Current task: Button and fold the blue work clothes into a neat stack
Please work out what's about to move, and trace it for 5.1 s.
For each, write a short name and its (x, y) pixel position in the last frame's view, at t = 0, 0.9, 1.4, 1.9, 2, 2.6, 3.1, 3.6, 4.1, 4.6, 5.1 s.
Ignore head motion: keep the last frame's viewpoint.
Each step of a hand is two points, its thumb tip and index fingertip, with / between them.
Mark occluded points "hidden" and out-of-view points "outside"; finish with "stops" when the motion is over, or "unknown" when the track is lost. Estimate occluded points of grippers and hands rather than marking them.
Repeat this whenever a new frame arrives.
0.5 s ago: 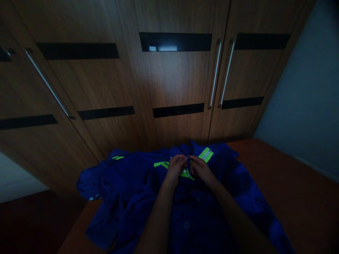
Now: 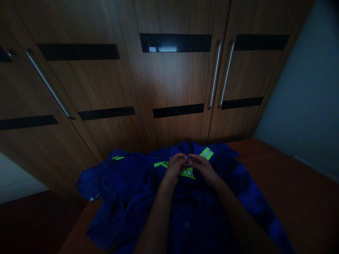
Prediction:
left hand: (188, 157)/(187, 159) (184, 152)/(181, 151) (187, 155)/(188, 154) (187, 157)/(192, 156) (187, 157)/(192, 156) (185, 155)/(184, 153) (189, 157)/(190, 156) (188, 159)/(190, 159) (183, 166)/(186, 168) (178, 147)/(178, 147) (181, 158)/(181, 156)
right hand: (189, 162)/(187, 156) (196, 163)/(192, 150) (194, 167)/(191, 153) (193, 170)/(190, 154) (193, 171)/(189, 154) (189, 166)/(186, 153) (195, 156)/(193, 156) (194, 155)/(193, 159) (197, 156)/(197, 161) (179, 143)/(182, 143) (193, 150)/(196, 151)

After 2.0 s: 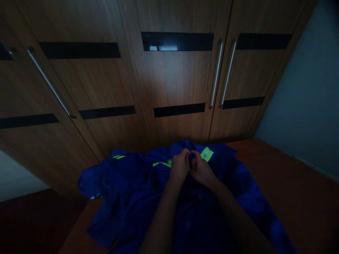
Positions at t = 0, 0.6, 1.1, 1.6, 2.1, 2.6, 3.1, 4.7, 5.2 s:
left hand: (188, 157)/(193, 156) (186, 155)/(185, 153) (190, 157)/(190, 156) (189, 158)/(191, 158) (183, 165)/(187, 167) (179, 147)/(178, 146) (182, 157)/(182, 155) (183, 156)/(183, 156) (186, 165)/(185, 170)
right hand: (194, 170)/(190, 153) (190, 166)/(187, 152) (196, 156)/(193, 156) (195, 154)/(193, 158) (198, 156)/(197, 160) (180, 143)/(183, 143) (194, 149)/(196, 150) (180, 161)/(179, 158) (195, 181)/(193, 176)

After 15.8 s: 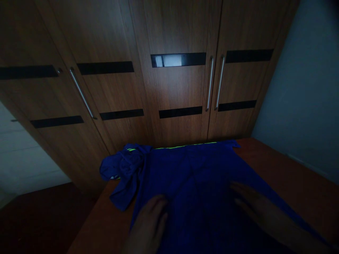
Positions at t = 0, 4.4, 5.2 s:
blue work shirt with reflective stripes: (201, 196) (206, 186) (204, 185)
left hand: (164, 215)/(168, 204) (155, 181)/(155, 186) (152, 178)/(152, 180)
right hand: (238, 202)/(231, 188) (257, 169)/(260, 175) (252, 162)/(253, 165)

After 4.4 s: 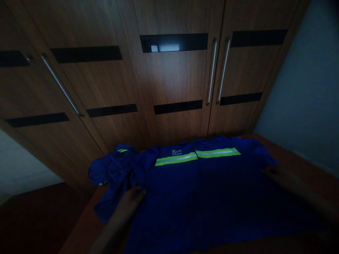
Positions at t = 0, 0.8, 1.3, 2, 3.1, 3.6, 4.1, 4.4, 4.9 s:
left hand: (149, 189)/(149, 193) (146, 183)/(146, 185) (150, 186)/(149, 185) (215, 221)/(212, 192) (168, 213)/(168, 191) stops
right hand: (263, 169)/(265, 176) (257, 162)/(257, 165) unknown

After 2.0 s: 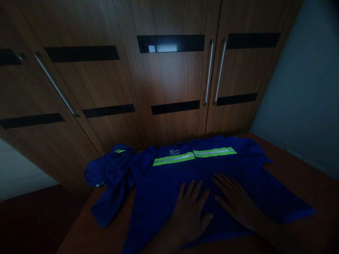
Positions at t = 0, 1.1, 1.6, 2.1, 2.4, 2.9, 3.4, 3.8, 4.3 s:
left hand: (212, 219)/(210, 191) (166, 213)/(166, 191) (165, 213)/(166, 191) (164, 213)/(166, 191) (164, 213)/(166, 191) (165, 213)/(166, 192) (148, 162)/(145, 158) (150, 157)/(150, 156) (165, 177)/(164, 155)
right hand: (219, 198)/(212, 180) (272, 175)/(268, 171) unknown

